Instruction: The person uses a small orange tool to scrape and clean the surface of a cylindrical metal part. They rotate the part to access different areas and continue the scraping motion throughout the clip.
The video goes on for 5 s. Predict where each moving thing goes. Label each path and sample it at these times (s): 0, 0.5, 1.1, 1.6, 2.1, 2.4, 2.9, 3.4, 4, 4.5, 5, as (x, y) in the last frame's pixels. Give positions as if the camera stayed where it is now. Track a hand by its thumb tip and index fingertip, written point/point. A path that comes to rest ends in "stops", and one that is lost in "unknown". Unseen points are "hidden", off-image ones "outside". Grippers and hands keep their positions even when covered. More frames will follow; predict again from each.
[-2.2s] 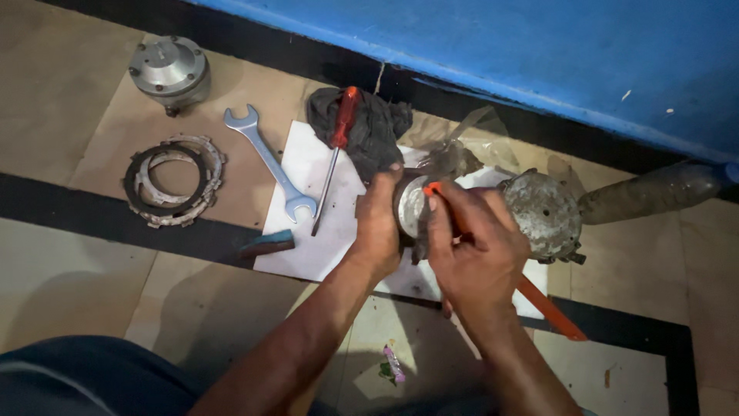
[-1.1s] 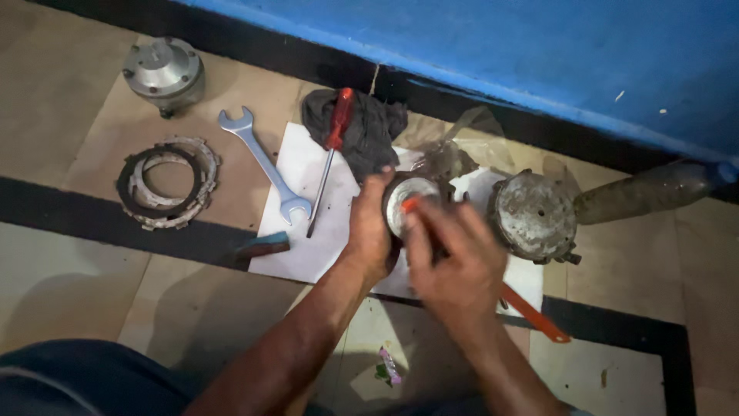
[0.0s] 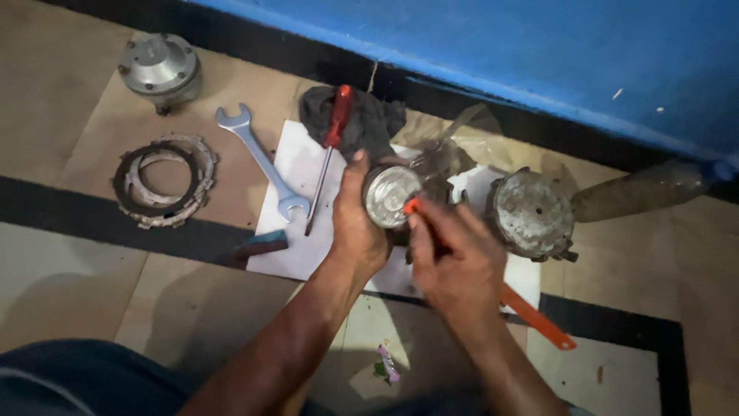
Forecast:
cylindrical metal piston: (393, 196) (396, 192) (397, 199) (403, 202) (398, 200) (408, 204) (407, 204) (405, 202) (395, 194) stops
orange hacksaw blade: (491, 277) (492, 271) (485, 275) (481, 273) (494, 288) (484, 279) (488, 278) (502, 250) (496, 273) (498, 259) (499, 267)
left hand: (354, 158)/(396, 164) (354, 159)/(396, 161) (354, 163)/(402, 167) (370, 164)/(406, 170) (364, 159)/(401, 163) (377, 164)/(411, 168) (375, 163)/(410, 166) (374, 160)/(412, 172) (363, 158)/(396, 160) stops
right hand: (415, 213)/(422, 189) (423, 209)/(433, 183) (425, 206)/(435, 182) (429, 204)/(437, 180) (428, 213)/(436, 189) (436, 207)/(446, 184) (437, 206)/(448, 184) (435, 205)/(445, 180) (423, 210)/(430, 183) (426, 207)/(432, 183) (423, 212)/(427, 190)

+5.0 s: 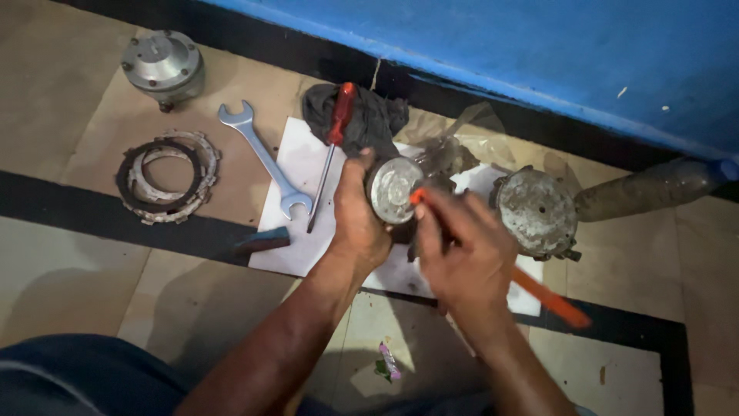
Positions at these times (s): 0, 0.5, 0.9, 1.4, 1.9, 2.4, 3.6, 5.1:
orange hacksaw blade: (500, 263) (503, 266) (493, 262) (496, 251) (516, 258) (505, 259) (489, 269) (478, 250)
left hand: (362, 150)/(393, 153) (358, 156)/(386, 156) (354, 155)/(386, 152) (364, 151)/(405, 165) (371, 148)/(405, 158) (366, 152)/(402, 157) (359, 154)/(389, 155) (351, 166)/(393, 148)
right hand: (424, 208)/(428, 186) (424, 208)/(427, 184) (410, 216)/(412, 193) (438, 201)/(448, 175) (435, 200)/(441, 178) (429, 201)/(434, 179) (419, 204)/(427, 181) (436, 211)/(441, 186)

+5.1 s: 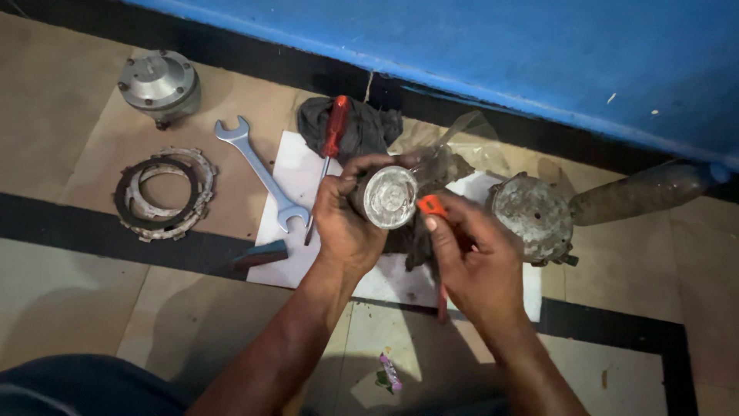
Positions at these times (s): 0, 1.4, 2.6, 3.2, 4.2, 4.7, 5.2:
cylindrical metal piston: (388, 196) (392, 210) (389, 224) stops
orange hacksaw blade: (473, 260) (467, 295) (482, 297) (467, 292) (467, 292) (473, 296) (469, 291)
left hand: (346, 180)/(387, 161) (357, 192)/(384, 174) (396, 246)/(389, 197) (394, 248)/(396, 202) (383, 255)/(394, 201) (385, 255)/(396, 203) (388, 258)/(388, 204)
right hand: (431, 222)/(435, 197) (414, 231)/(427, 208) (412, 231)/(410, 210) (405, 228)/(406, 212) (406, 230)/(407, 212) (407, 231)/(409, 212) (409, 227)/(413, 217)

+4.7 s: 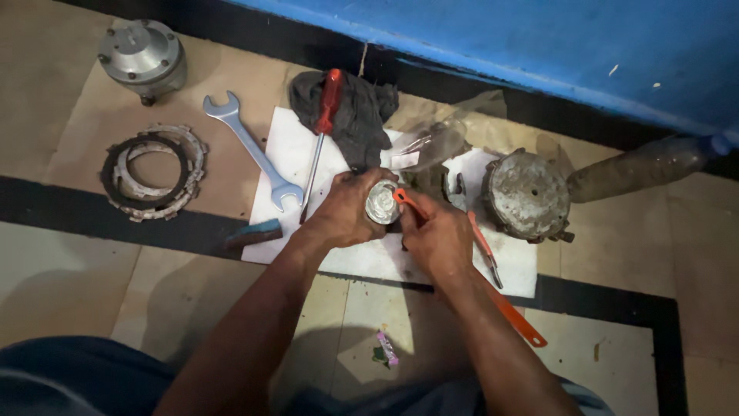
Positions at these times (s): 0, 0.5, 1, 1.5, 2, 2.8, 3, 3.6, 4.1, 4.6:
orange hacksaw blade: (469, 270) (465, 266) (495, 254) (498, 245) (500, 259) (503, 250) (505, 256) (503, 250) (490, 267) (507, 270)
left hand: (381, 232)/(391, 179) (383, 235)/(383, 180) (392, 232)/(397, 183) (394, 228)/(396, 180) (387, 227)/(386, 175) (390, 225)/(388, 174) (394, 225)/(385, 174) (392, 222)/(387, 172) (400, 213)/(377, 162) (385, 236)/(375, 180)
right hand: (403, 206)/(404, 187) (404, 203)/(409, 192) (426, 196)/(428, 185) (412, 201)/(414, 185) (410, 208)/(412, 195) (410, 206)/(413, 190) (412, 208)/(412, 193) (410, 207)/(411, 191) (418, 215)/(430, 187) (427, 226)/(415, 200)

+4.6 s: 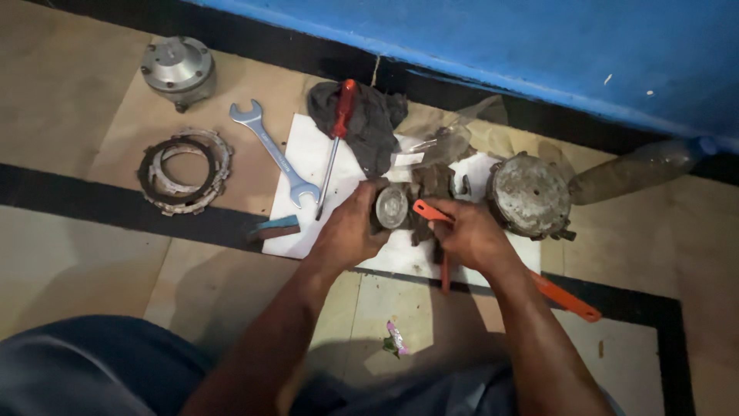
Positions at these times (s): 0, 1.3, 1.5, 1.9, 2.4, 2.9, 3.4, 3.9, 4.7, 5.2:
orange hacksaw blade: (508, 265) (482, 244) (486, 237) (485, 240) (485, 250) (469, 243) (480, 242) (495, 240) (495, 261) (495, 261)
red-handled screwdriver: (335, 146) (335, 146) (335, 146) (335, 146) (335, 146) (335, 146) (335, 146) (335, 146) (324, 98) (319, 93)
orange-handled pliers: (463, 223) (463, 223) (463, 223) (463, 223) (463, 223) (463, 223) (463, 223) (464, 226) (521, 178) (476, 190)
left hand: (391, 232)/(383, 179) (405, 230)/(399, 180) (398, 222)/(405, 178) (399, 223)/(404, 180) (405, 206)/(400, 178) (388, 242)/(413, 183) (350, 200)/(368, 164) (292, 215)/(283, 203) (316, 100)/(325, 103) (365, 123)/(357, 104)
right hand: (432, 224)/(420, 199) (396, 208)/(411, 201) (396, 211)/(411, 198) (396, 211)/(409, 201) (396, 203)/(410, 195) (439, 198)/(438, 207) (459, 211)/(476, 203) (445, 266)/(465, 218) (526, 222)/(499, 177) (475, 224)/(462, 188)

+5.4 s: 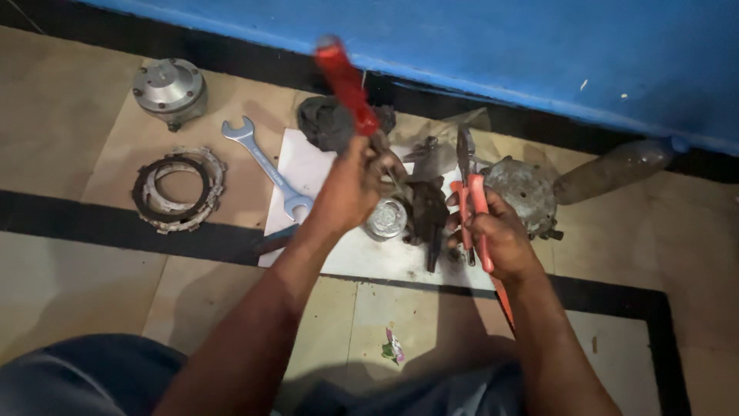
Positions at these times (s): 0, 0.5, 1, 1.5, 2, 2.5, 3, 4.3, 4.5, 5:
red-handled screwdriver: (372, 133) (404, 150) (397, 166) (399, 176) (418, 186) (378, 154) (392, 160) (416, 186) (385, 149) (348, 150)
orange-handled pliers: (471, 193) (479, 187) (478, 184) (482, 181) (676, 85) (579, 168) (516, 217) (576, 248) (583, 253) (558, 248)
left hand: (384, 176)/(387, 141) (401, 194)/(404, 167) (397, 190)/(405, 170) (396, 198)/(402, 176) (409, 201)/(417, 186) (391, 181)/(390, 173) (397, 186)/(396, 178) (394, 196)/(406, 184) (394, 176)/(393, 170) (386, 179)/(386, 173)
right hand: (473, 224)/(455, 186) (480, 217)/(465, 188) (478, 217)/(463, 192) (473, 213)/(467, 191) (522, 217)/(557, 75) (547, 235)/(603, 143) (505, 251)/(526, 199) (520, 289)/(593, 200) (530, 289)/(598, 215) (523, 283)/(577, 223)

